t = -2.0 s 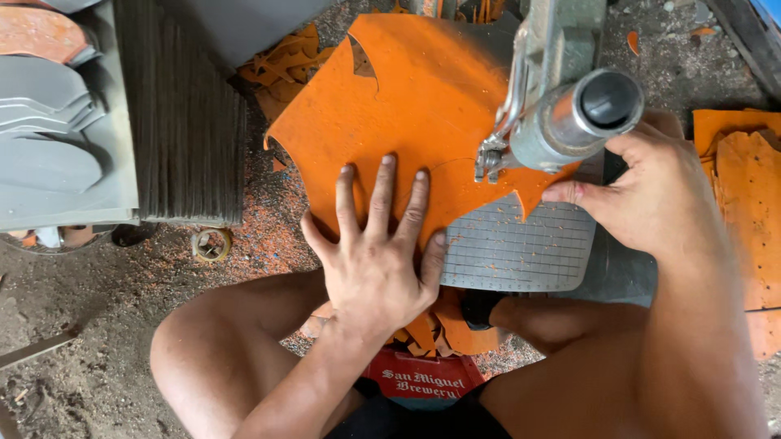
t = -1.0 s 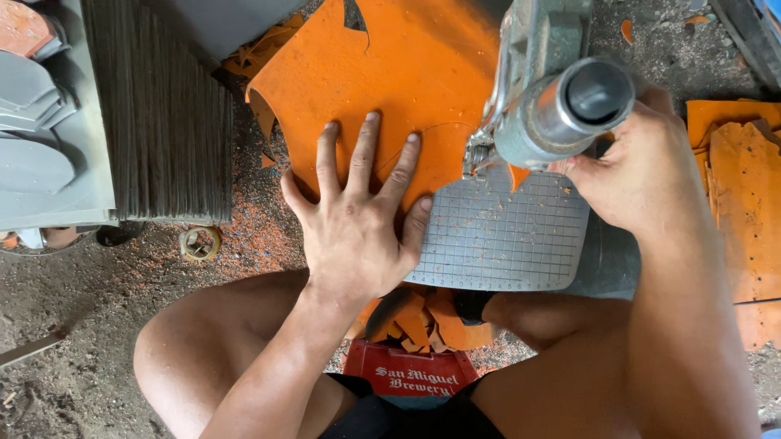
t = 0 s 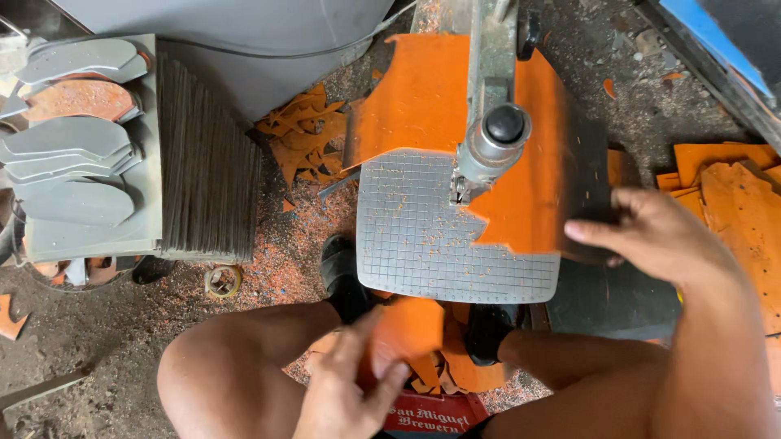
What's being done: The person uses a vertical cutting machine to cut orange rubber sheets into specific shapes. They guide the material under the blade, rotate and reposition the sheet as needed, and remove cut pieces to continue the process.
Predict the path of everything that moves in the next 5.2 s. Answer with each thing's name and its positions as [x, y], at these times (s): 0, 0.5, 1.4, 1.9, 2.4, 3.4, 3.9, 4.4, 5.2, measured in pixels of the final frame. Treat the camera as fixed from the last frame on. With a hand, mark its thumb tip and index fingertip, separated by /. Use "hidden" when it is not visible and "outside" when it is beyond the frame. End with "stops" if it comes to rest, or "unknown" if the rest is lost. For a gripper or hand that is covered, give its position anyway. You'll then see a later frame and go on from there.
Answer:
large orange rubber sheet with black edge: [512, 140] [529, 178] [503, 271] [489, 273] [480, 270] [489, 263] [489, 258] [489, 252] [489, 243]
left hand: [399, 360]/[378, 306] [600, 314]/[526, 201] [427, 384]/[467, 339] [425, 357]/[462, 308] [415, 361]/[447, 314] [448, 355]/[474, 301] [444, 341]/[471, 292] [440, 332]/[469, 285] [439, 316]/[468, 268]
right hand: [575, 232]/[591, 229] [596, 335]/[589, 327] [528, 245]/[564, 162] [512, 250]/[556, 171] [508, 263]/[559, 190] [515, 229]/[549, 153] [519, 222]/[554, 153] [520, 212]/[560, 153] [522, 196]/[565, 127]

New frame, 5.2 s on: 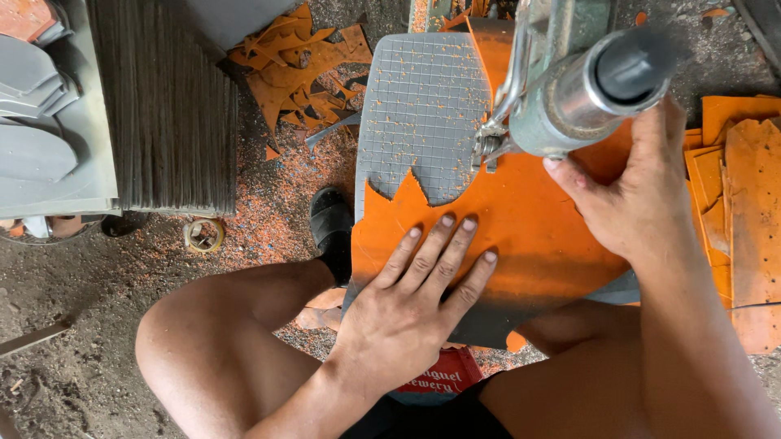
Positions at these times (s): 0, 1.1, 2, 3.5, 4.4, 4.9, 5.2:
large orange rubber sheet with black edge: [512, 219] [512, 209] [490, 204] [465, 174] [484, 186] [474, 184] [477, 179]
left hand: [449, 302]/[487, 249] [452, 288]/[496, 230] [392, 177]/[425, 134] [390, 85]/[428, 50] [490, 276]/[417, 198] [515, 295]/[439, 216] [479, 270]/[413, 199]
right hand: [554, 162]/[628, 76] [561, 134]/[582, 112] [565, 188]/[621, 131] [554, 177]/[574, 122] [569, 256]/[588, 212] [536, 347]/[534, 284] [545, 350]/[525, 304]

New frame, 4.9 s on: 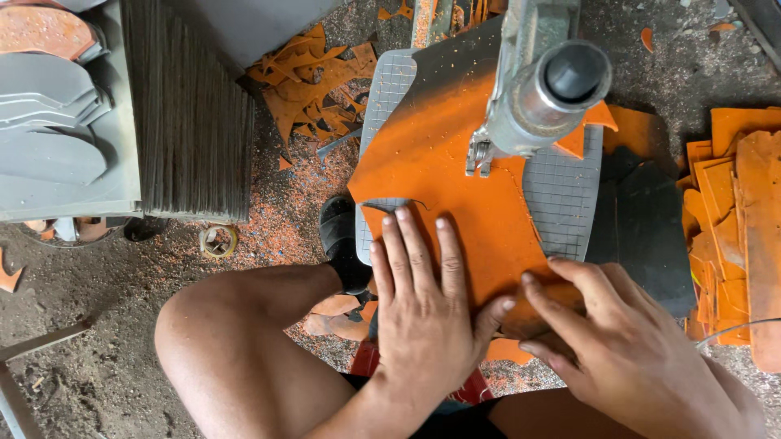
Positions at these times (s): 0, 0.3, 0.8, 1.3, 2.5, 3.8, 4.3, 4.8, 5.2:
large orange rubber sheet with black edge: [470, 189] [473, 184] [466, 173] [469, 154] [479, 118] [495, 89] [499, 79] [503, 75] [510, 72]
left hand: [509, 295]/[434, 218] [474, 271]/[411, 202] [483, 254]/[413, 181] [494, 241]/[419, 172] [494, 203]/[428, 127] [473, 191]/[454, 84] [450, 143]/[464, 71] [460, 122]/[471, 54] [456, 109]/[473, 39]
right hand: [531, 349]/[529, 286] [540, 351]/[520, 306] [556, 334]/[545, 297] [571, 313]/[557, 276] [557, 282]/[549, 247] [507, 277]/[522, 243] [503, 264]/[521, 229] [506, 248]/[524, 213] [506, 236]/[526, 201]

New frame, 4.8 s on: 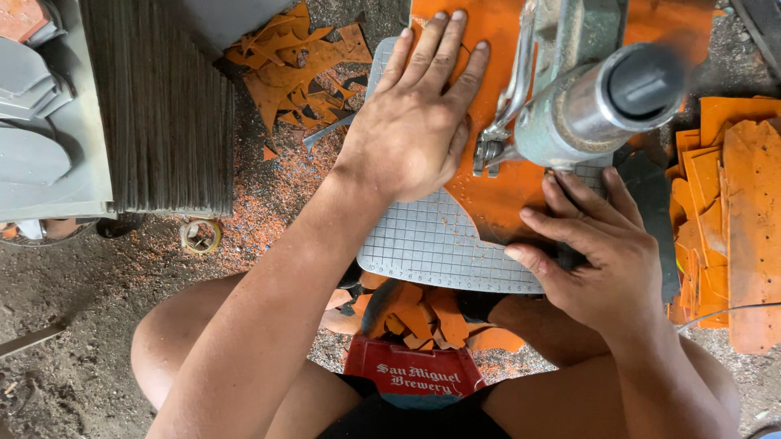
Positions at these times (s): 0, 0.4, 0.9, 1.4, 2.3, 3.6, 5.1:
large orange rubber sheet with black edge: [512, 67] [519, 63] [551, 57] [628, 47] [657, 50] [690, 130] [691, 198]
left hand: [465, 117]/[478, 42] [460, 102]/[480, 26] [470, 84]/[502, 9] [491, 59]/[518, 25] [462, 29]/outside [494, 219]/[485, 194] [442, 170]/[453, 166]
right hand: [512, 251]/[531, 214] [512, 238]/[532, 201] [505, 221]/[529, 187] [493, 208]/[525, 183] [547, 225]/[565, 146] [506, 213]/[532, 125] [506, 215]/[545, 148]

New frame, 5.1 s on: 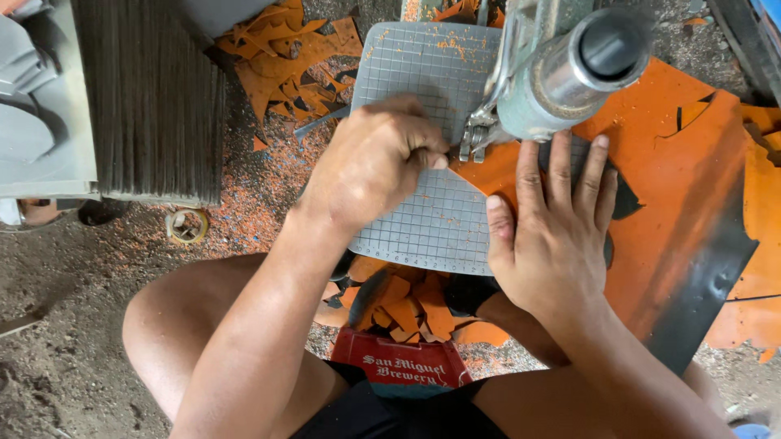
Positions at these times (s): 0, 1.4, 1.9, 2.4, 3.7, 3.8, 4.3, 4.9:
large orange rubber sheet with black edge: [665, 183] [655, 67] [603, 52] [551, 61] [410, 230] [425, 238] [437, 260] [467, 244]
left hand: [431, 155]/[441, 150] [402, 162]/[407, 124] [405, 269]/[404, 233] [404, 81]/outside [395, 324]/[384, 322] [418, 353]/[406, 349] [431, 280]/[380, 204] [459, 257]/[422, 189]
right hand: [491, 200]/[530, 136] [577, 162]/[643, 96] [496, 321]/[501, 280] [432, 264]/[456, 207] [486, 344]/[503, 277] [481, 370]/[485, 274] [537, 378]/[497, 326] [559, 366]/[531, 311]

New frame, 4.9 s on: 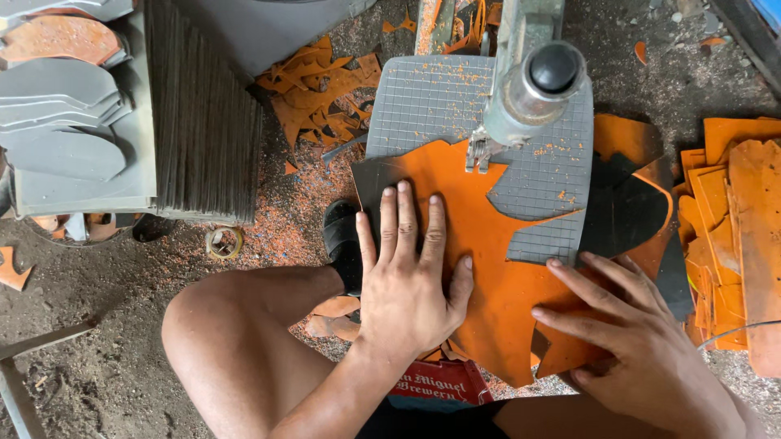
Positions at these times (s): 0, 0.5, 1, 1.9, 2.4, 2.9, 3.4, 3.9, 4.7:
large orange rubber sheet with black edge: [476, 250] [466, 241] [460, 222] [458, 205] [448, 199] [457, 210] [452, 196] [454, 187] [455, 166]
left hand: [466, 260]/[431, 198] [441, 227]/[425, 166] [432, 195]/[428, 137] [436, 153]/[447, 100] [441, 156]/[459, 90] [428, 139]/[440, 88] [432, 132]/[442, 71] [430, 119]/[439, 61] [429, 109]/[433, 50]
right hand: [572, 372]/[541, 315] [549, 371]/[532, 307] [514, 354]/[511, 296] [482, 332]/[491, 275] [436, 326]/[468, 269] [463, 317]/[486, 257] [468, 315]/[490, 251] [473, 301]/[495, 239] [474, 285]/[496, 224]

